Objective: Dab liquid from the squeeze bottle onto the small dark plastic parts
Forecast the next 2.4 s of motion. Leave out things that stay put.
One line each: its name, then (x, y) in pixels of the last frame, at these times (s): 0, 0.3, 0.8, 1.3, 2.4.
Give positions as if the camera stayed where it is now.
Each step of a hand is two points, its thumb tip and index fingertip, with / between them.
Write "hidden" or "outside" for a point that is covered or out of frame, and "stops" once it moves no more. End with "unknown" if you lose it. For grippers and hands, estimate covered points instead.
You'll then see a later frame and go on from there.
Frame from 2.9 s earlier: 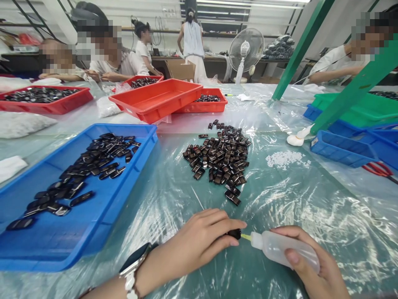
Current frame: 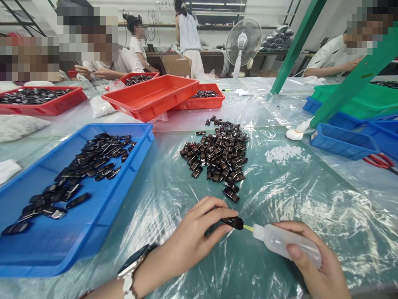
translucent squeeze bottle with yellow tip: (287, 243) (288, 244) (291, 227) (294, 214) (294, 214)
small glossy dark plastic part: (233, 222) (233, 222) (214, 195) (215, 197) (227, 214)
left hand: (229, 226)/(241, 216) (230, 226)/(241, 216) (215, 199)/(219, 192) (215, 201)/(220, 193) (225, 219)/(234, 210)

